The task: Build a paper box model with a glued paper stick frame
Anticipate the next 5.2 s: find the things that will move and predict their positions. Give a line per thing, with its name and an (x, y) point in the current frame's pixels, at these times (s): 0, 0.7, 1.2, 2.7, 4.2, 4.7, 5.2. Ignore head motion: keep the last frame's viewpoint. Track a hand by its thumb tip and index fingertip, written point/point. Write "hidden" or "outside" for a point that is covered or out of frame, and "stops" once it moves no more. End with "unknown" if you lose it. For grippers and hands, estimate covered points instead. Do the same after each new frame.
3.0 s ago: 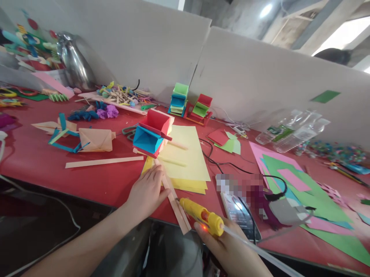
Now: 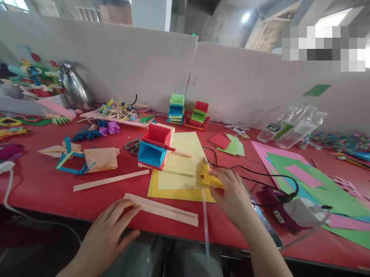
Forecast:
folded peach paper strip: (162, 210) (161, 205) (157, 205) (153, 202) (152, 204) (154, 204) (189, 162)
folded peach paper strip: (112, 180) (112, 180) (112, 180) (112, 180) (112, 180) (114, 182) (133, 194)
left hand: (136, 228)/(140, 207) (129, 215)/(138, 212) (119, 210)/(125, 208) (129, 232)/(128, 199) (119, 192)/(115, 176) (120, 180)/(124, 173) (129, 196)/(135, 191)
right hand: (211, 186)/(207, 176) (193, 209)/(186, 207) (193, 207)/(187, 208) (199, 218)/(181, 203) (179, 203)/(175, 203) (179, 206)/(174, 208) (203, 178)/(204, 171)

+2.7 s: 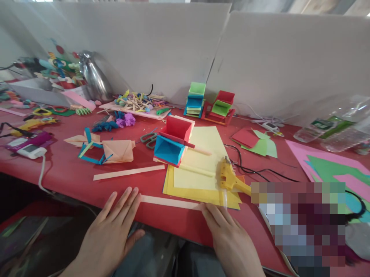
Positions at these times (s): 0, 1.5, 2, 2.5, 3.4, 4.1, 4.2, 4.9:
yellow hot glue gun: (230, 179) (230, 179) (230, 179) (230, 179) (230, 179) (273, 173) (264, 175) (193, 190)
folded peach paper strip: (169, 202) (169, 207) (170, 204) (210, 163) (208, 170) stops
folded peach paper strip: (129, 172) (129, 172) (130, 176) (148, 191) (170, 205) (175, 223) (176, 222) (182, 225)
left hand: (144, 228)/(143, 196) (134, 190)/(131, 173) (135, 175)/(139, 168) (145, 194)/(150, 188) (166, 219)/(171, 202) (177, 237)/(185, 224) (177, 229)/(185, 216) (183, 251)/(186, 219)
right hand: (220, 227)/(199, 207) (199, 209)/(193, 208) (197, 210)/(191, 211) (228, 183)/(228, 173) (193, 215)/(187, 217) (266, 183)/(266, 172) unknown

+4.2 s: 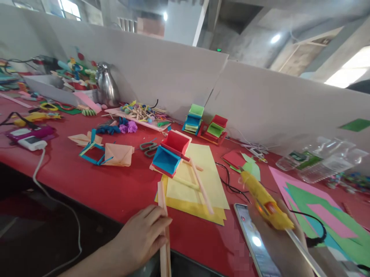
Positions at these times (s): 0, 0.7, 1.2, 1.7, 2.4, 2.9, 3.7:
yellow hot glue gun: (245, 192) (185, 197) (182, 194) (183, 196) (183, 201) (185, 205) (191, 222)
folded peach paper strip: (164, 230) (169, 234) (169, 235) (169, 235) (168, 234) (169, 235) (173, 238)
left hand: (165, 237)/(173, 224) (167, 261)/(174, 229) (170, 252)/(174, 229) (170, 251)/(174, 230) (171, 271)/(172, 219) (167, 238)/(166, 198) (170, 229)/(163, 196)

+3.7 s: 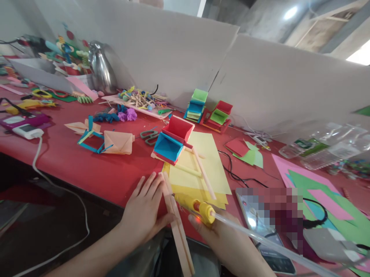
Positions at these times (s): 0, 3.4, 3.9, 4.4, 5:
yellow hot glue gun: (195, 207) hidden hidden hidden (226, 158)
folded peach paper strip: (176, 222) (178, 205) (178, 206) (176, 206) (177, 199)
left hand: (173, 214)/(166, 183) (175, 204)/(162, 175) (175, 204)/(163, 176) (174, 206)/(160, 176) (157, 211)/(161, 184)

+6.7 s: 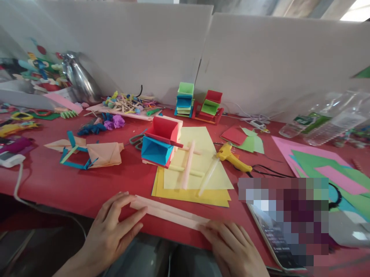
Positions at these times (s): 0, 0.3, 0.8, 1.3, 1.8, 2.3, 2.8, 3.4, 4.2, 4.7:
folded peach paper strip: (170, 213) (172, 216) (171, 212) (172, 208) (173, 210) (172, 212) (174, 223) (174, 211) stops
left hand: (135, 217)/(145, 208) (135, 213)/(144, 205) (140, 205)/(141, 206) (168, 227)/(182, 207) (168, 246)/(169, 203) (108, 208)/(112, 186) (133, 194)/(132, 199) (161, 217)/(162, 226) (126, 231)/(123, 228) unknown
right hand: (215, 239)/(199, 228) (219, 237)/(204, 230) (214, 225)/(207, 222) (205, 225)/(189, 216) (216, 240)/(193, 218) (220, 243)/(203, 222) (211, 253)/(207, 232) (167, 226)/(163, 219) (125, 272)/(133, 264) outside

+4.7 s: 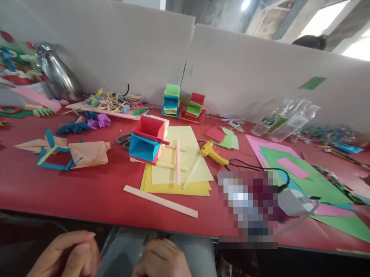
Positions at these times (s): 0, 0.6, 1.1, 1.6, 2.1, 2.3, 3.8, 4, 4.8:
folded peach paper strip: (178, 161) (178, 161) (178, 161) (178, 161) (178, 161) (178, 161) (178, 161) (178, 161) (219, 162)
folded peach paper strip: (161, 201) (161, 201) (167, 193) (170, 180) (175, 172) (175, 170) (155, 189) (157, 191) (171, 181)
right hand: (143, 266)/(145, 276) (205, 223)/(204, 215) (199, 203)/(194, 194) (192, 183)/(189, 188) (194, 179)/(193, 172) (187, 165)/(187, 168) unknown

